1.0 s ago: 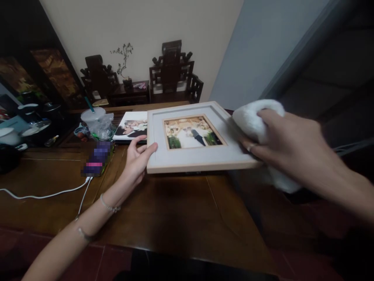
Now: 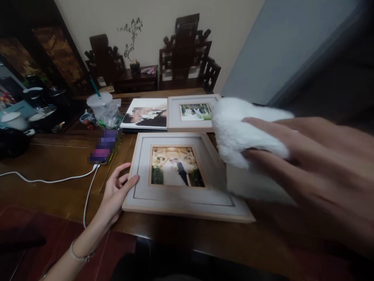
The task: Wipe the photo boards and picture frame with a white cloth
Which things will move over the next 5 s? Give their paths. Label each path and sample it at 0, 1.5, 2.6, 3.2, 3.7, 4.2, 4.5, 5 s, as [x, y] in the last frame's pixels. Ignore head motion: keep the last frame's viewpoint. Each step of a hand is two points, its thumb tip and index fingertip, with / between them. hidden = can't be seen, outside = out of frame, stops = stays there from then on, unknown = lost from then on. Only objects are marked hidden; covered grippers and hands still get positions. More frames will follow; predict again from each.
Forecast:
white cloth: [251, 144] [173, 131] [242, 183] [216, 137] [237, 193] [211, 133] [220, 167] [212, 157]
left hand: [143, 175]/[132, 165] [141, 165]/[154, 155] [142, 163]/[152, 153] [150, 158]/[153, 148] [150, 158]/[153, 148] [148, 158]/[152, 147] [147, 158]/[151, 147] [148, 158]/[154, 149]
right hand: [272, 166]/[232, 161] [160, 144]/[152, 143] [262, 221]/[215, 204] [212, 155]/[193, 146] [248, 225]/[207, 208] [216, 150]/[190, 142] [219, 191]/[191, 179] [214, 180]/[185, 164]

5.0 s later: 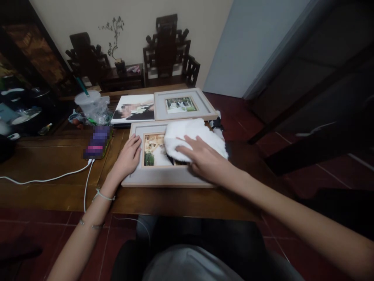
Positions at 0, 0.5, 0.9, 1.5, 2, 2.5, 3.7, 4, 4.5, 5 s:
white cloth: [193, 140] [196, 148] [195, 156] [192, 143] [189, 151] [191, 143] [191, 162] [177, 154] [161, 135] [189, 161]
left hand: [140, 148]/[144, 140] [140, 148]/[142, 138] [140, 148]/[142, 140] [140, 148]/[143, 139] [140, 148]/[143, 139] [140, 148]/[143, 139] [139, 148]/[144, 139] [139, 148]/[144, 140] [137, 140]/[139, 130] [140, 147]/[144, 139]
right hand: [196, 158]/[172, 149] [199, 167]/[173, 164] [200, 179]/[171, 169] [191, 163]/[168, 159] [189, 171]/[164, 161] [189, 162]/[167, 157] [193, 183]/[164, 181] [177, 170]/[154, 165] [153, 152]/[140, 152] [192, 182]/[175, 188]

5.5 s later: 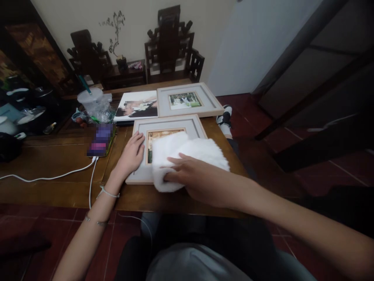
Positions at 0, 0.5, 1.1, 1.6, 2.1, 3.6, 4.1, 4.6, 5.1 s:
white cloth: [187, 158] [177, 158] [230, 144] [158, 109] [198, 112] [201, 157] [192, 129] [199, 152] [192, 130]
right hand: [186, 181]/[168, 184] [173, 177]/[161, 182] [224, 164]/[206, 165] [157, 128]/[147, 130] [197, 125]/[183, 131] [205, 183]/[180, 176] [189, 147]/[170, 139] [197, 174]/[174, 169] [192, 147]/[170, 141]

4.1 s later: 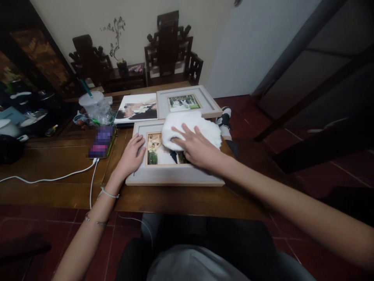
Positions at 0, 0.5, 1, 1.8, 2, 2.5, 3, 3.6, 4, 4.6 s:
white cloth: [190, 131] [197, 153] [190, 132] [196, 159] [194, 154] [187, 129] [190, 138] [186, 129] [187, 134] [184, 127]
right hand: [188, 149]/[169, 140] [196, 175]/[173, 170] [190, 149]/[169, 142] [205, 185]/[174, 181] [204, 177]/[173, 172] [189, 144]/[168, 141] [190, 159]/[169, 155] [187, 146]/[166, 140] [185, 153]/[165, 149] [182, 143]/[163, 139]

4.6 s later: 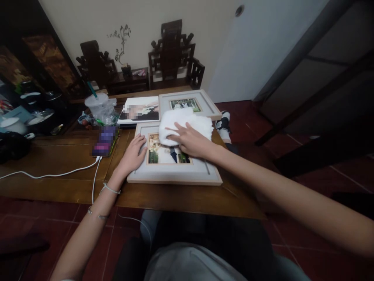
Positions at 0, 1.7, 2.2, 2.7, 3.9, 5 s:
white cloth: [184, 128] hidden [192, 159] [175, 159] [162, 120] [211, 167]

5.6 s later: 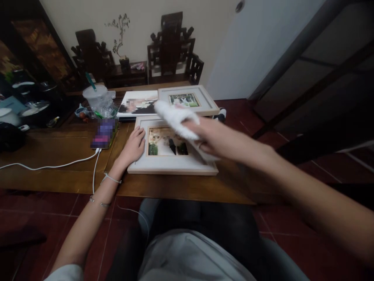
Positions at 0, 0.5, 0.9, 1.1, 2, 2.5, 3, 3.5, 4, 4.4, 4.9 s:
white cloth: [182, 125] [185, 124] [192, 157] [189, 142] [188, 153] [183, 116] [187, 155] [178, 121] [180, 149] [172, 139] [163, 129]
left hand: [144, 140]/[149, 131] [144, 139]/[148, 132] [144, 139]/[147, 131] [145, 139]/[148, 132] [144, 139]/[147, 132] [145, 139]/[148, 132] [145, 139]/[148, 131] [145, 139]/[149, 132] [145, 139]/[148, 132] [144, 138]/[148, 131] [146, 131]/[146, 122]
right hand: [200, 139]/[172, 130] [183, 137]/[167, 135] [197, 176]/[170, 169] [190, 159]/[167, 149] [192, 171]/[166, 164] [179, 130]/[166, 125] [198, 170]/[171, 173] [178, 136]/[159, 131] [186, 165]/[163, 169] [173, 156]/[151, 153] [157, 145]/[145, 145]

